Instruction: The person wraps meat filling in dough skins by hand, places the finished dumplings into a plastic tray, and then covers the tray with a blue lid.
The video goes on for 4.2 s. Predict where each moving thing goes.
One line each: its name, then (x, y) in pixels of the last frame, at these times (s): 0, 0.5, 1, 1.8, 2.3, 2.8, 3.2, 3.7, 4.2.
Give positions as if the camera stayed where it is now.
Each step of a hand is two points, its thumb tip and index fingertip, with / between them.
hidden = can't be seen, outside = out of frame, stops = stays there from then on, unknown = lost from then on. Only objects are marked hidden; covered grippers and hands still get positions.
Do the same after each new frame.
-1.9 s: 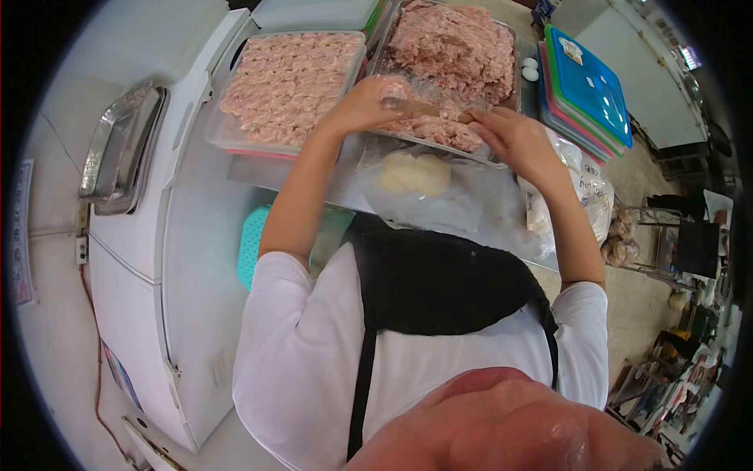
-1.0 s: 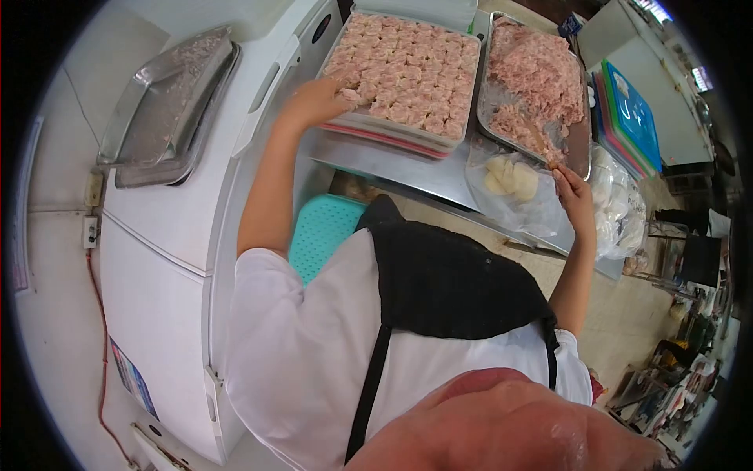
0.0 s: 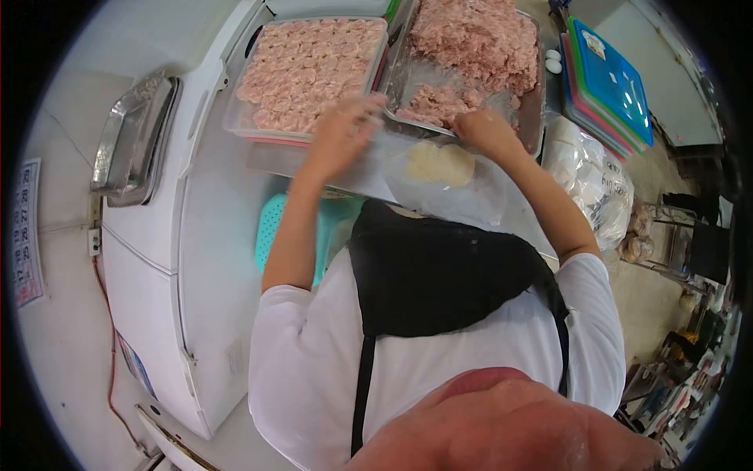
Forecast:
wooden-handled spreading knife: (453, 121) (471, 126) (443, 116) (479, 107) (505, 102) (510, 93) (482, 92) (510, 85) (484, 106)
meat dumpling in dough skin: hidden (457, 158) (452, 168) (448, 165) (445, 121) (454, 77) (429, 78) (454, 75) (448, 98)
left hand: (373, 124)/(380, 105) (451, 171)/(451, 163) (440, 184)/(438, 174) (438, 160)/(442, 155) (447, 108)/(454, 109) (410, 48)/(458, 52) (387, 58)/(430, 58) (449, 54)/(455, 49) (460, 115)/(461, 93)
right hand: (462, 124)/(467, 127) (478, 133)/(483, 134) (456, 114)/(463, 120) (439, 119)/(453, 123) (514, 105)/(500, 112) (518, 93)/(498, 99) (507, 119)/(502, 107) (528, 96)/(521, 98) (507, 116)/(497, 107)

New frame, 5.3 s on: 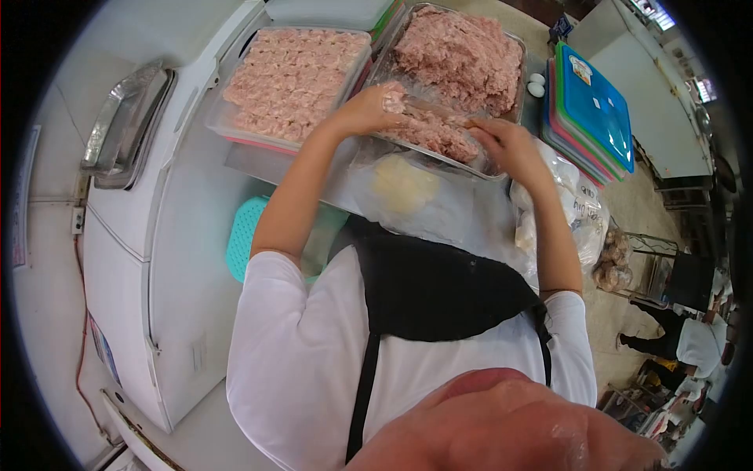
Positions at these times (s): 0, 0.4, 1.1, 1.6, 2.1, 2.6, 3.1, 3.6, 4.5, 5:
wooden-handled spreading knife: (449, 117) (364, 100) (378, 116) (412, 111) hidden hidden hidden (428, 96) (468, 99) (450, 116)
meat dumpling in dough skin: (393, 101) (310, 100) (228, 111) (234, 106) hidden hidden hidden hidden hidden hidden
meat dumpling in dough skin: hidden hidden hidden hidden hidden (416, 176) (376, 135) (373, 82) (408, 81) (416, 105)
left hand: (404, 112)/(401, 94) (326, 120)/(324, 102) (231, 117)/(225, 93) (241, 109)/(233, 82) (342, 150)/(354, 133) (407, 173)/(410, 169) (369, 126)/(368, 120) (352, 69)/(367, 66) (403, 67)/(414, 60) (424, 120)/(427, 104)
right hand: (475, 132)/(473, 120) (392, 121)/(391, 104) (387, 137)/(394, 128) (417, 129)/(422, 124) (431, 146)/(441, 149) (431, 138)/(436, 136) (436, 142)/(445, 143) (430, 109)/(430, 116) (480, 114)/(478, 112) (477, 131)/(471, 120)

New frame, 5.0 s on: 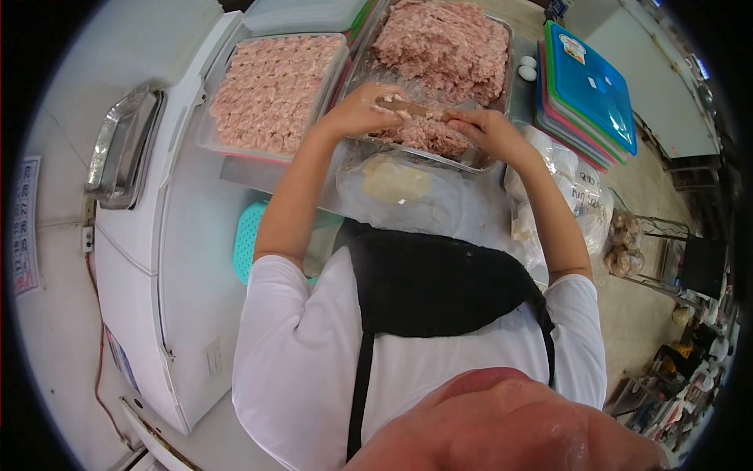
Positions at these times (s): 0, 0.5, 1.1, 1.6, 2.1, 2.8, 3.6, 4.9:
wooden-handled spreading knife: (426, 112) (454, 113) (293, 115) (296, 122) (348, 116) (384, 119) (421, 123) (422, 99)
meat dumpling in dough skin: (389, 105) (365, 109) (265, 120) (201, 125) (215, 127) hidden hidden hidden
meat dumpling in dough skin: hidden hidden hidden hidden hidden hidden (373, 165) (369, 74)
left hand: (399, 119)/(402, 102) (383, 123)/(384, 86) (275, 139)/(278, 102) (204, 136)/(201, 114) (215, 135)/(219, 109) (318, 151)/(322, 136) (374, 156)/(380, 151) (351, 49)/(382, 53)
right hand: (455, 125)/(450, 114) (481, 135)/(477, 127) (324, 134)/(329, 119) (311, 146)/(321, 131) (360, 144)/(369, 133) (422, 142)/(434, 148) (428, 130)/(442, 136) (445, 122)/(443, 113)

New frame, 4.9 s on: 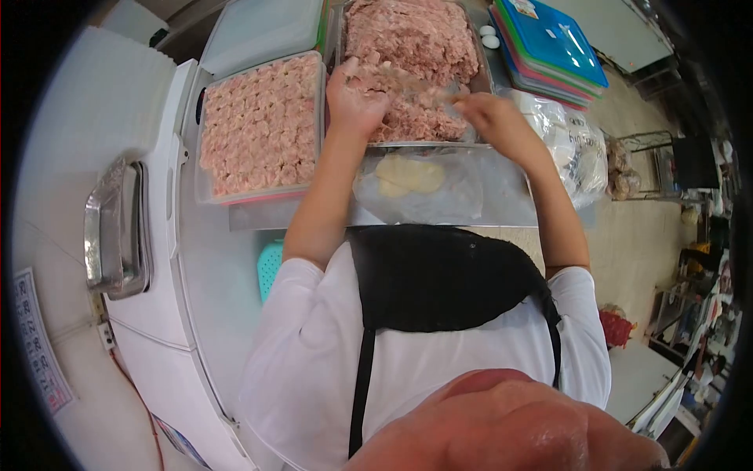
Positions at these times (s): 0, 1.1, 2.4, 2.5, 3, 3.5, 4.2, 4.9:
wooden-handled spreading knife: (433, 92) (457, 95) (295, 155) (292, 154) (365, 136) (387, 121) (398, 94) (415, 128)
meat dumpling in dough skin: (368, 80) (391, 106) (266, 160) (252, 164) (198, 175) (202, 173) hidden hidden
meat dumpling in dough skin: hidden hidden hidden hidden hidden hidden (415, 179) (397, 167)
left hand: (345, 60)/(374, 57) (414, 121)/(394, 97) (289, 169)/(277, 144) (266, 175)/(255, 149) (203, 184)/(191, 170) (205, 180)/(195, 166) (401, 180)/(404, 166) (393, 164)/(393, 158)
right hand: (463, 108)/(455, 100) (487, 105)/(479, 100) (340, 160)/(339, 142) (330, 160)/(328, 145) (382, 157)/(386, 148) (403, 137)/(405, 125) (426, 93)/(432, 92) (422, 126)/(429, 133)

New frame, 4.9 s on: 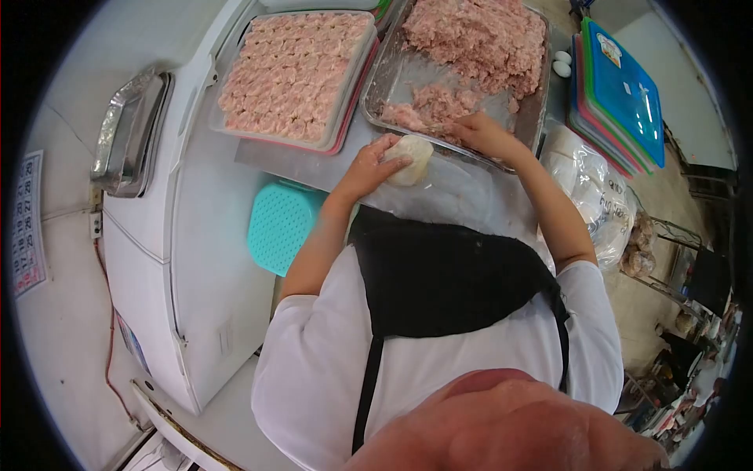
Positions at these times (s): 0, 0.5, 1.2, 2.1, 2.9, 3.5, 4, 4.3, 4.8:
wooden-handled spreading knife: (444, 125) (453, 108) (431, 93) (480, 101) (504, 110) (486, 129) (455, 118) (385, 111) (224, 136)
meat dumpling in dough skin: (407, 159) (366, 66) (393, 61) (408, 85) (421, 99) (413, 103) (408, 95) (348, 97) (246, 104)
left hand: (404, 154)/(407, 147) (351, 55)/(367, 49) (353, 31)/(407, 35) (424, 104)/(419, 92) (438, 117)/(436, 95) (427, 118)/(421, 100) (419, 115)/(422, 89) (368, 118)/(364, 88) (256, 118)/(256, 87)
right hand: (451, 126)/(457, 135) (469, 121)/(467, 127) (474, 125)/(478, 110) (506, 116)/(501, 105) (524, 126)/(516, 112) (505, 141)/(506, 136) (507, 135)/(504, 117) (466, 129)/(466, 108) (298, 126)/(304, 109)

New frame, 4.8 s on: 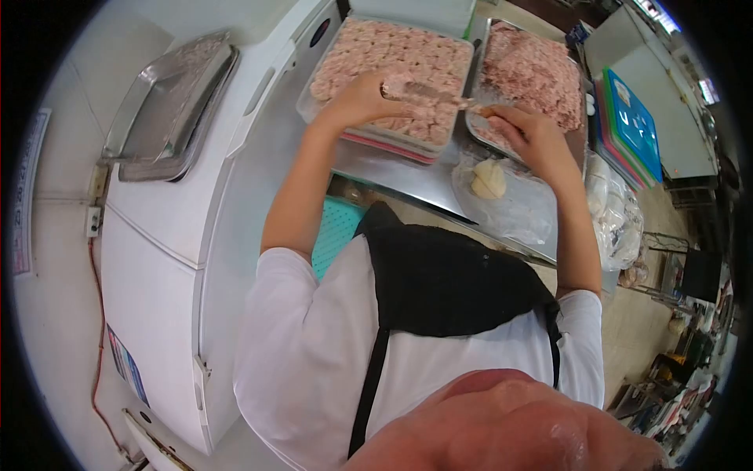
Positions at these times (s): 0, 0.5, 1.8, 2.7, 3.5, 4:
wooden-handled spreading knife: (453, 101) (481, 107) (574, 146) (572, 157) hidden hidden
blue plastic lid: (633, 122) (633, 122) (633, 122) (645, 130) (390, 68) (390, 87)
meat dumpling in dough skin: (397, 87) (312, 91) hidden hidden hidden hidden
left hand: (407, 105)/(404, 76) (311, 105)/(306, 66) (545, 149)/(545, 128) (501, 103)/(496, 96) (317, 52)/(317, 44) (310, 65)/(311, 61)
right hand: (496, 121)/(492, 109) (512, 134)/(509, 125) (573, 163)/(570, 153) (648, 135)/(650, 128) (448, 132)/(449, 113) (419, 38)/(433, 26)

